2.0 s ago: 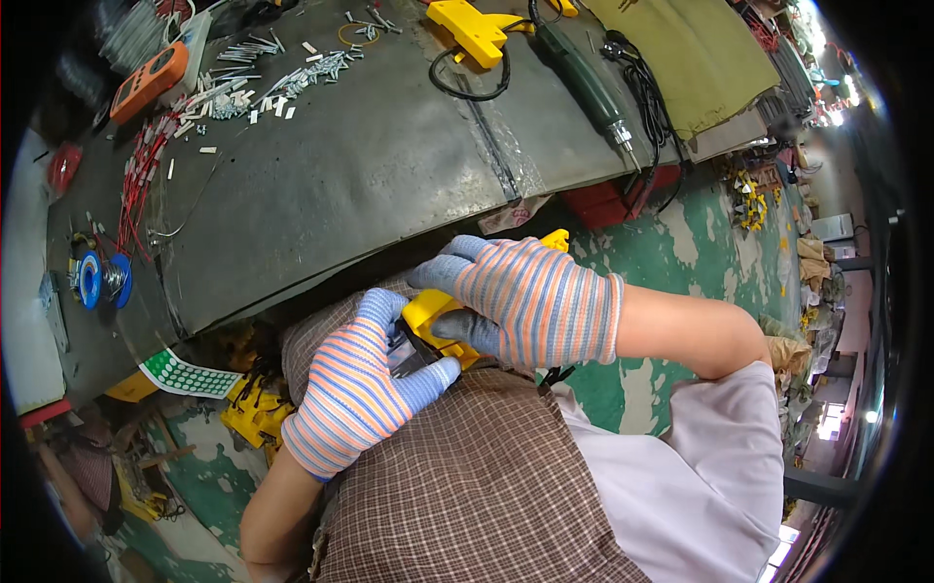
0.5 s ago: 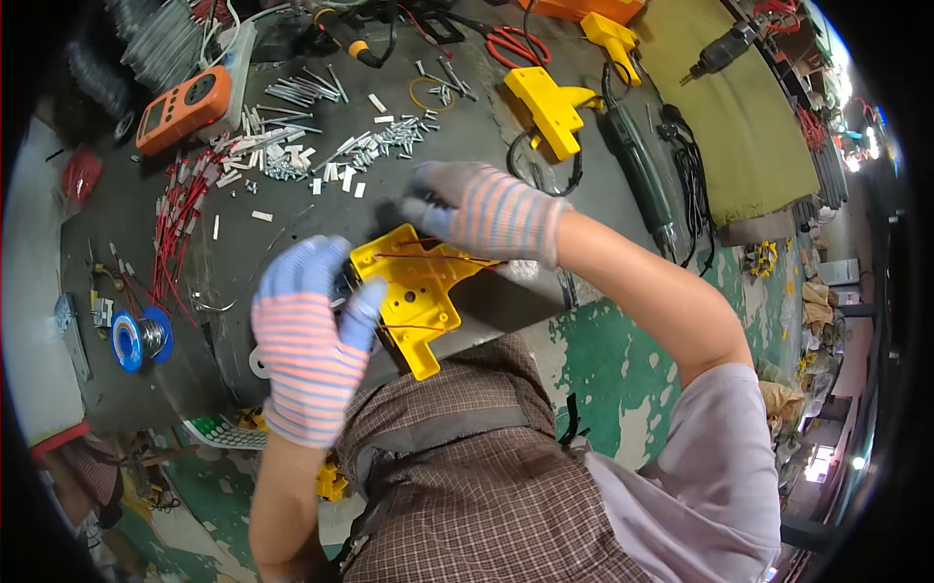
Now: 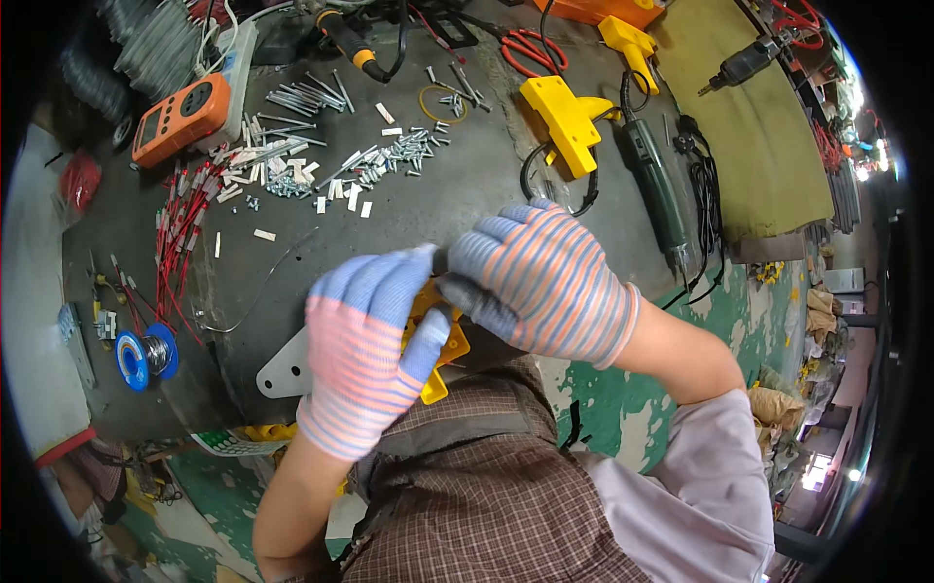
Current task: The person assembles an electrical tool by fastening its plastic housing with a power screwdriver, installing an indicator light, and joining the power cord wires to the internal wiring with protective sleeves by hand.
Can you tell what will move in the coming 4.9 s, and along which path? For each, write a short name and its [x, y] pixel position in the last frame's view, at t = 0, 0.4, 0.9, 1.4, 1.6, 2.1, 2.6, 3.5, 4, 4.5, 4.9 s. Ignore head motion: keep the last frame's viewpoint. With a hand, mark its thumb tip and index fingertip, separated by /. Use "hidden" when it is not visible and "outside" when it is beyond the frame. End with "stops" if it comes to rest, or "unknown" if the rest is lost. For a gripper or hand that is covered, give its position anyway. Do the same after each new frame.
yellow tool housing with metal plate and wires: [435, 328] [446, 329] [433, 321] [427, 323] [427, 323] [425, 324] [425, 324] [431, 322] [431, 348] [426, 330] [409, 345]
left hand: [426, 309]/[415, 263] [438, 282]/[434, 271] [420, 276]/[415, 264] [384, 291]/[382, 275] [378, 293]/[377, 277] [377, 295]/[368, 286] [373, 294]/[370, 283] [378, 333]/[379, 323] [380, 327]/[367, 309] [390, 325]/[388, 318] [374, 296]/[368, 286]
right hand: [456, 286]/[472, 266] [496, 281]/[498, 274] [549, 335]/[553, 298] [453, 284]/[456, 263] [455, 284]/[457, 262] [455, 288]/[456, 265] [460, 286]/[460, 267] [517, 281]/[528, 253] [411, 324]/[398, 303] [426, 281]/[416, 272] [401, 301]/[405, 295]

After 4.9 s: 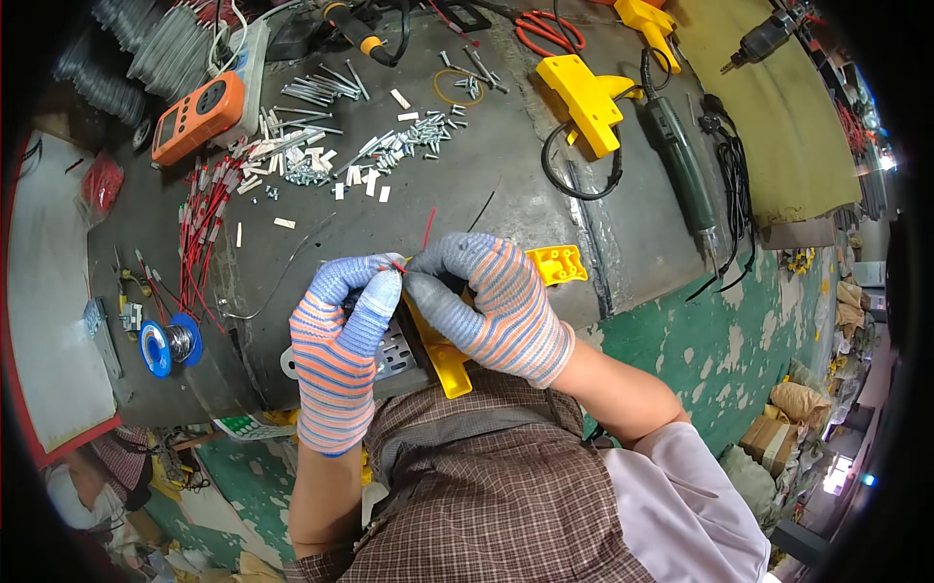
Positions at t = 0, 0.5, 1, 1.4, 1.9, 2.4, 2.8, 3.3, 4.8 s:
yellow tool housing with metal plate and wires: [426, 332] [425, 336] [427, 338] [442, 328] [465, 327] [461, 317] [464, 330] [469, 322] [473, 326]
left hand: [391, 283]/[385, 273] [389, 282]/[388, 269] [390, 282]/[394, 266] [418, 295]/[422, 285] [438, 302]/[430, 302] [445, 302]/[440, 295] [454, 313]/[448, 304] stops
right hand: [417, 287]/[422, 281] [413, 298]/[413, 285] [414, 305]/[409, 281] [464, 302]/[435, 269] [478, 315]/[475, 306] [505, 309]/[493, 274] [498, 322]/[476, 294] [505, 311]/[502, 288] [475, 302]/[482, 282]

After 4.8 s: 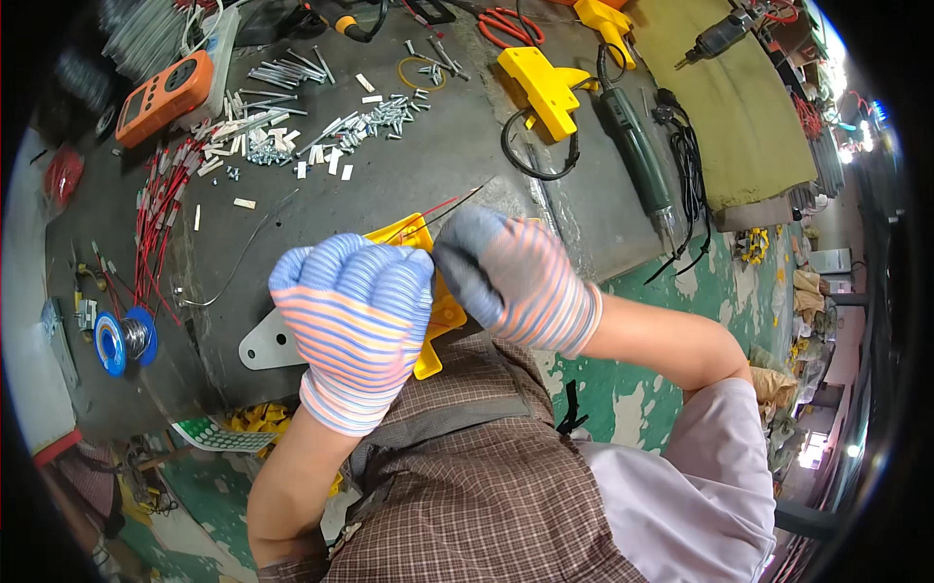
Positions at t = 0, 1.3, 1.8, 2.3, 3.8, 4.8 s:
yellow tool housing with metal plate and wires: [438, 299] [432, 290] [433, 292] [405, 256] [409, 251] [436, 291]
left hand: [419, 282]/[413, 270] [413, 267]/[406, 251] [420, 274]/[408, 260] [431, 299]/[429, 278] [446, 303]/[439, 287] [430, 282]/[418, 272]
right hand: [439, 274]/[445, 253] [458, 260]/[440, 234] [468, 261]/[451, 239] [481, 177]/[491, 199] [329, 140]/[339, 119] [487, 272]/[481, 259]

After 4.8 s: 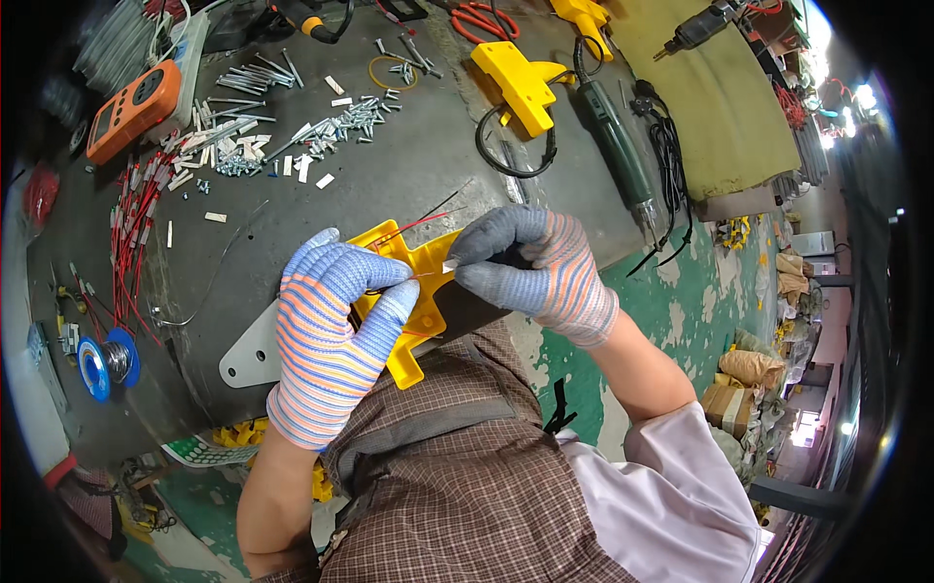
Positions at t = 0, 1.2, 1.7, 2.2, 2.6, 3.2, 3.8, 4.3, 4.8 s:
yellow tool housing with metal plate and wires: [416, 299] [413, 303] [407, 307] [384, 297] [322, 284] stops
black power cord with plug: [670, 157] [670, 157] [670, 157] [684, 159] [722, 153] [565, 224] [535, 240] [541, 245] [530, 239]
small white protective sleeve: [450, 265] [425, 274] hidden hidden hidden hidden hidden hidden hidden
left hand: [409, 289]/[396, 279] [406, 292]/[396, 276] [384, 294]/[373, 289] [343, 351]/[307, 291] [317, 401]/[223, 298] [471, 353]/[473, 319] [347, 410]/[367, 383] [326, 365]/[305, 350] [277, 360]/[285, 328]
right hand: [467, 277]/[461, 263] [448, 289]/[444, 267] [425, 290]/[409, 274] [663, 152]/[671, 150] [715, 129]/[713, 140] [547, 253]/[542, 223] [421, 328]/[409, 341] [387, 292]/[380, 352] [387, 343]/[384, 319]

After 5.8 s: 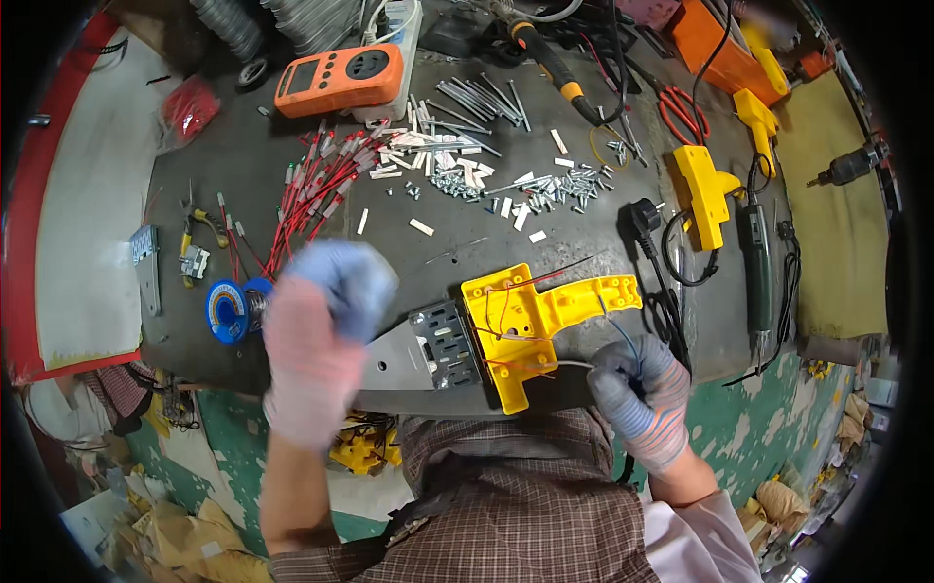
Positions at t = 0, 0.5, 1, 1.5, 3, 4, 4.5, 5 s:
black power cord with plug: [664, 309] [675, 319] [687, 331] [692, 344] [686, 324] [685, 335] [678, 338] [681, 342]
small white protective sleeve: hidden hidden [526, 386] [534, 402] [633, 354] hidden hidden hidden
left hand: [410, 300]/[395, 294] [372, 181]/[369, 169] [513, 393]/[487, 373] [520, 410]/[511, 399] [320, 482]/[312, 447] [517, 354]/[510, 342] [502, 341]/[508, 322] [513, 338]/[513, 324]
right hand: [590, 382]/[593, 370] [612, 378]/[616, 366] [585, 398]/[595, 380] [588, 416]/[594, 396] [637, 374]/[640, 371] [555, 279]/[550, 247] [522, 352]/[530, 336] [568, 326]/[568, 318]

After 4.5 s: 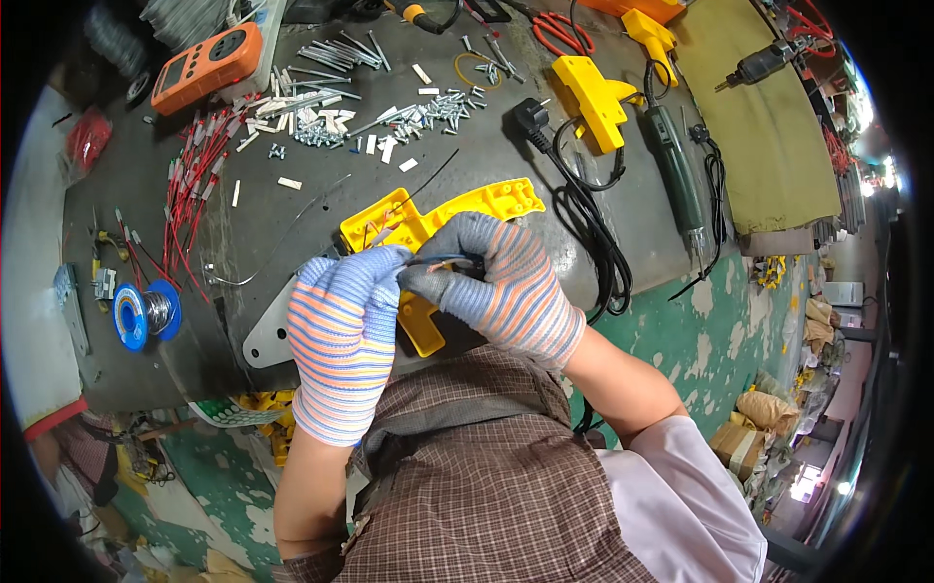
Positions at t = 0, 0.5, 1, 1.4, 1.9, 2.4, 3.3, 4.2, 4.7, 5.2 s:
yellow tool housing with metal plate and wires: [403, 262] [414, 273] [417, 273] [418, 273] [419, 272] [411, 275] [410, 275] [408, 270] [416, 270] [417, 270]
black power cord with plug: [591, 236] [594, 238] [591, 231] [589, 231] [594, 230] [586, 234] [586, 232] [581, 221] stops
right hand: [412, 285]/[422, 270] [456, 245]/[459, 241] [475, 242]/[455, 247] [475, 245]/[452, 252] [475, 250]/[472, 242] [438, 252]/[429, 257] [429, 266]/[434, 260] [442, 276]/[433, 264] [449, 272]/[439, 248] [454, 281]/[446, 255]

